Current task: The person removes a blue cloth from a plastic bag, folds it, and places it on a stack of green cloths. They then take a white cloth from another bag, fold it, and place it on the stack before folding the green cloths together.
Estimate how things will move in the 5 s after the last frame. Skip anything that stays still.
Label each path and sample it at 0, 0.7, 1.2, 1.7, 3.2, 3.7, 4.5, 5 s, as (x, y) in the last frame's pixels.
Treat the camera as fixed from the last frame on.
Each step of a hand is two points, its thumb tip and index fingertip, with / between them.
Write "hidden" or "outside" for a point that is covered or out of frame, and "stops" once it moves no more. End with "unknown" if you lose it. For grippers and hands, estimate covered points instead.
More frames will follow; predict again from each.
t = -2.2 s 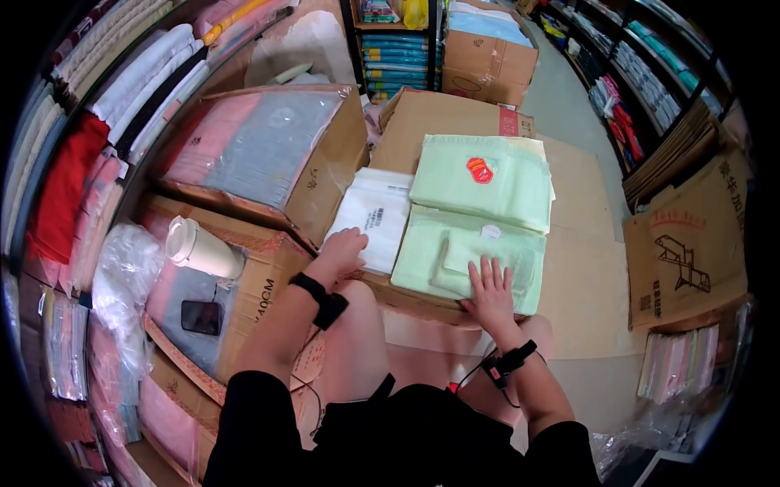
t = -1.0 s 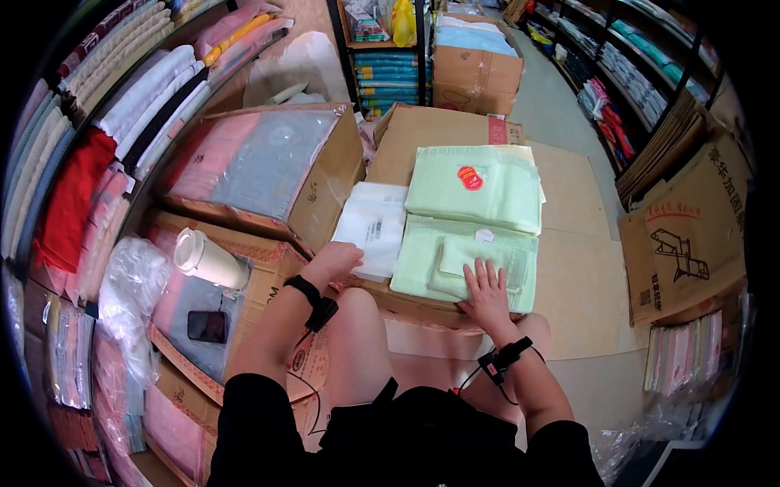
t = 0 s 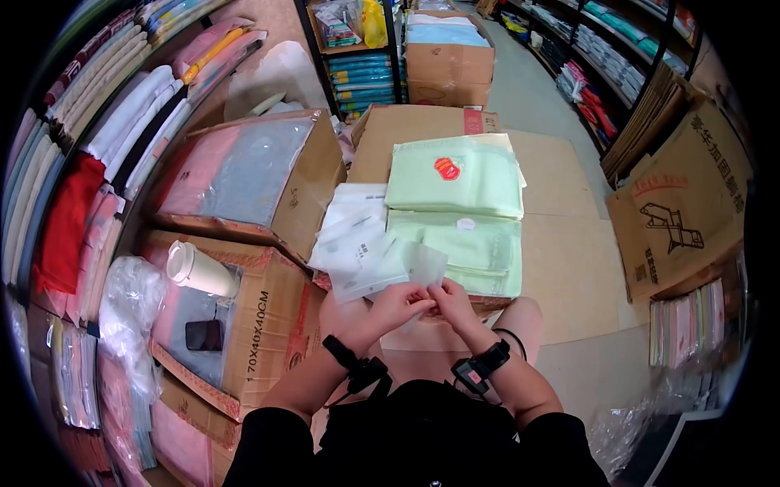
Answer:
frosted plastic bag: (390, 269) (439, 287) (459, 293) (450, 300) (426, 301) (343, 283) (359, 268) (372, 254)
light green folded towel: (464, 250) (464, 250) (464, 250) (464, 250) (464, 250) (460, 255) (462, 271) (478, 261)
frosted plastic bag: (346, 243) (351, 231) (347, 210) (352, 229) stops
left hand: (424, 293)/(418, 290) (344, 234)/(344, 237) (332, 199)/(334, 194) (344, 255)/(343, 249) (390, 321)/(384, 313) (324, 286)/(316, 285) (354, 296)/(346, 293) (367, 274)/(360, 273)
right hand: (431, 280)/(425, 283) (491, 272)/(485, 283) (508, 270)/(499, 282) (483, 279)/(481, 289) (462, 305)/(469, 307) (458, 251)/(459, 227) (444, 288)/(444, 250) (476, 260)/(473, 235)

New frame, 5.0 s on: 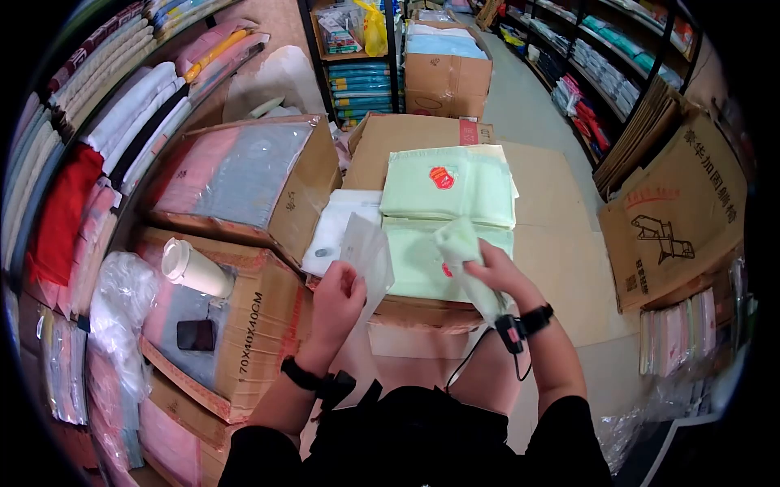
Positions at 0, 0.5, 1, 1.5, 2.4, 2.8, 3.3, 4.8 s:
frosted plastic bag: (368, 258) (431, 246) (434, 256) (421, 265) (449, 273) (432, 274) (418, 248) (409, 237)
light green folded towel: (470, 268) (475, 316) (481, 307) (483, 306) (469, 330) (466, 318) (439, 285) (427, 265)
left hand: (362, 277)/(355, 276) (437, 272)/(439, 266) (426, 290)/(432, 274) (437, 295)/(435, 285) (422, 300)/(422, 295) (446, 322)/(443, 317) (431, 291)/(430, 288) (434, 278)/(438, 273)
right hand: (469, 267)/(466, 242) (477, 327)/(473, 286) (467, 313)/(475, 278) (453, 309)/(467, 269) (463, 297)/(459, 278) (463, 282)/(469, 268) (436, 280)/(464, 234) (452, 305)/(453, 281)

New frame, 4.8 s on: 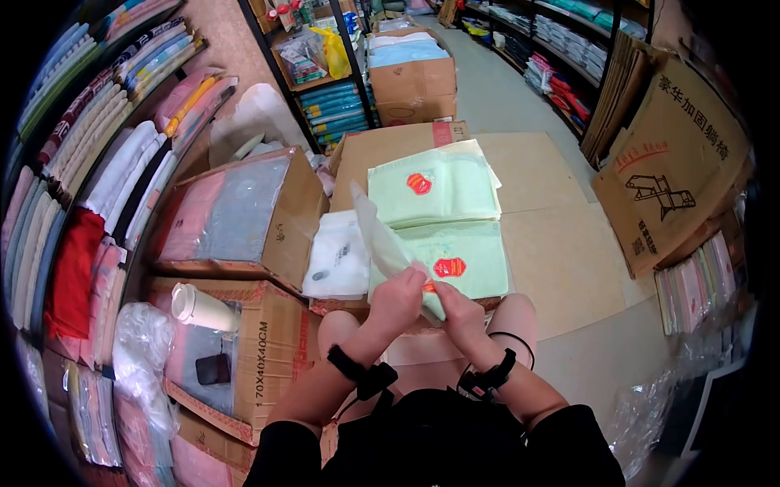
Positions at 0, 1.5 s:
frosted plastic bag: (386, 247) (422, 264)
light green folded towel: (403, 270) (427, 270)
left hand: (417, 282)/(420, 276) (432, 315)/(429, 309)
right hand: (442, 305)/(438, 282) (444, 284)/(449, 273)

